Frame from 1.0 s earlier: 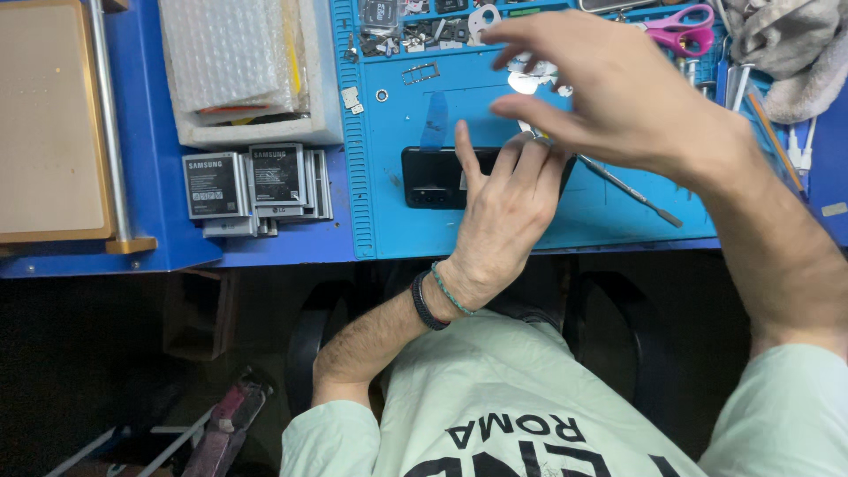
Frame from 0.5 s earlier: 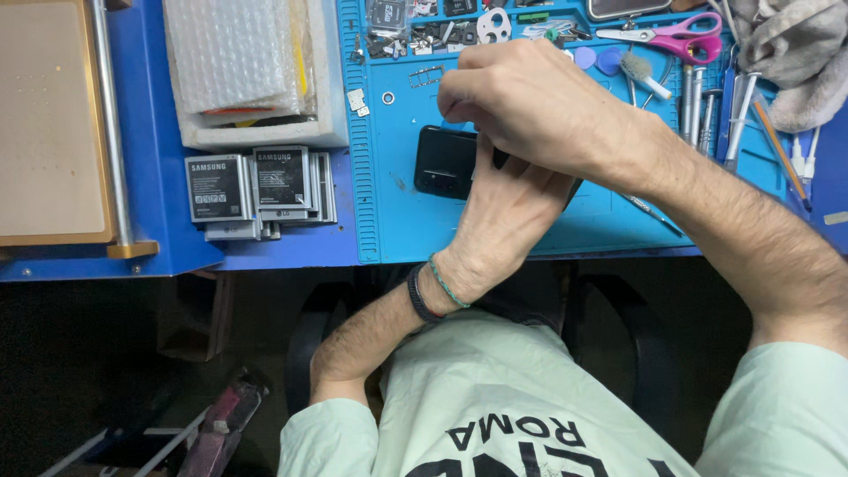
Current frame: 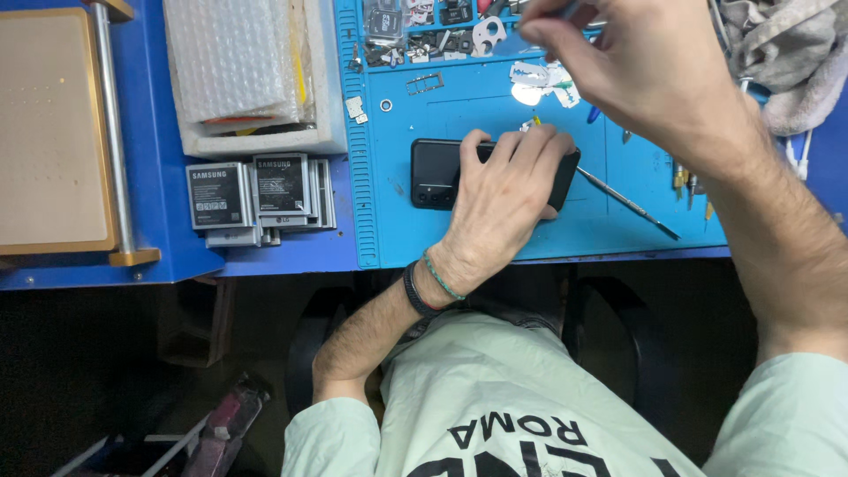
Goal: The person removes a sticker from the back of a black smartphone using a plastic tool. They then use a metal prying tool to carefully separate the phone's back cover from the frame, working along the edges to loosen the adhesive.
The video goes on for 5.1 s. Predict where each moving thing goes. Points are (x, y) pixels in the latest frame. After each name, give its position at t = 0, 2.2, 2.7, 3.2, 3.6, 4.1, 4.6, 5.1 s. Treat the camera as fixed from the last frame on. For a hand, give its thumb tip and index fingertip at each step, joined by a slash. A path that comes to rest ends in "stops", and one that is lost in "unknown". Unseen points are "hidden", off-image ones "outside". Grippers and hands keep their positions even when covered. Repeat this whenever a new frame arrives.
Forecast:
round blue plastic pry pick: hidden hidden hidden hidden (583, 173) (592, 151) (579, 147) (578, 157)

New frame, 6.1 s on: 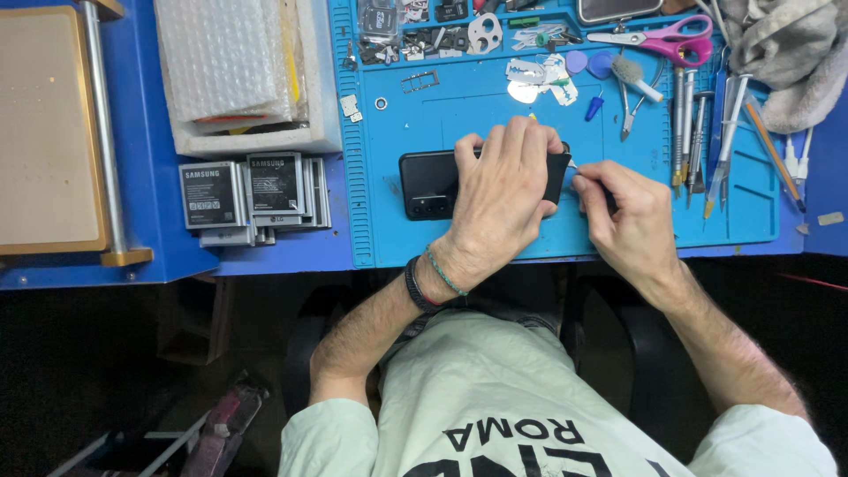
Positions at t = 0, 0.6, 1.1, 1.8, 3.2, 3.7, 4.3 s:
round blue plastic pry pick: (574, 174) (580, 157) (604, 160) (569, 178) hidden hidden hidden
left hand: (543, 208)/(553, 152) (544, 208)/(557, 154) (545, 211)/(553, 153) (544, 210)/(554, 156) (534, 195)/(505, 138) (531, 202)/(497, 145) (540, 198)/(516, 141)
right hand: (581, 170)/(574, 184) (589, 153)/(580, 168) (607, 163)/(596, 176) (578, 174)/(572, 183) (523, 221)/(531, 212) (519, 229)/(528, 221) (532, 214)/(538, 210)

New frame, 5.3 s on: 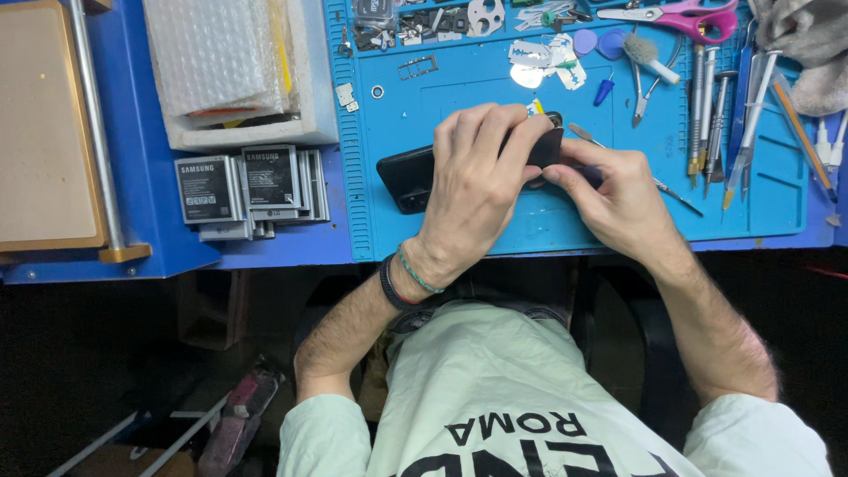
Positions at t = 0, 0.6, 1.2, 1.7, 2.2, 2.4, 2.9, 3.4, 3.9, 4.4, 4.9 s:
black smartphone: (470, 164) (478, 170) (478, 172) (478, 172) (478, 172) (478, 172) (478, 169) (478, 172) (478, 172) (471, 150) (469, 145)
round blue plastic pry pick: (591, 174) (617, 160) (585, 156) (567, 159) (569, 171) (578, 171) (583, 173) (573, 188) (564, 197) (603, 164) (547, 178)
left hand: (539, 167)/(541, 124) (553, 199)/(548, 135) (564, 205)/(545, 138) (561, 202)/(545, 140) (560, 201)/(544, 142) (560, 202)/(544, 141) (558, 203)/(545, 141) (558, 204)/(543, 143) (541, 220)/(540, 129) (559, 180)/(511, 113) (539, 170)/(475, 121)
right hand: (548, 169)/(541, 154) (610, 167)/(614, 114) (597, 142)/(591, 145) (570, 158)/(575, 156) (571, 165)/(571, 167) (581, 158)/(578, 165) (580, 168)/(581, 171) (569, 183)/(571, 186) (563, 196)/(567, 195) (606, 161)/(603, 164) (548, 175)/(548, 171)

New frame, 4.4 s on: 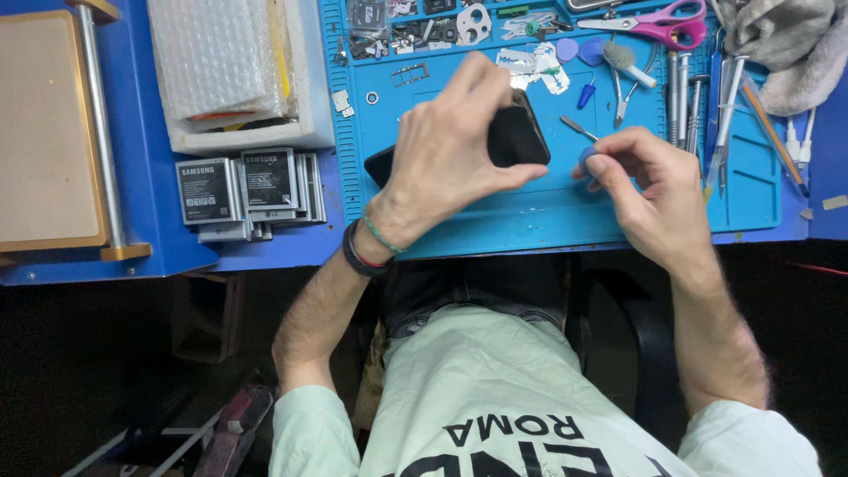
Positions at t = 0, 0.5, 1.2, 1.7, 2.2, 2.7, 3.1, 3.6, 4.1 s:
black smartphone: (462, 148) (459, 139) (457, 137) (452, 138) (441, 149) (449, 139) (466, 142) (481, 136) (480, 135)
round blue plastic pry pick: (588, 160) (536, 173) (529, 166) (512, 161) (508, 167) (517, 154) (540, 143) (566, 102) (556, 82)
left hand: (547, 176)/(499, 112) (526, 161)/(465, 117) (520, 158)/(470, 87) (498, 144)/(477, 95) (505, 152)/(468, 118) (510, 141)/(490, 102) (533, 123)/(500, 83) (545, 110)/(529, 78) (541, 112)/(531, 77)
right hand: (591, 157)/(589, 160) (537, 171)/(536, 167) (529, 163)/(531, 163) (511, 160)/(517, 157) (510, 164)/(515, 163) (520, 151)/(521, 148) (540, 141)/(543, 139) (571, 92)/(574, 100) (562, 75)/(559, 83)

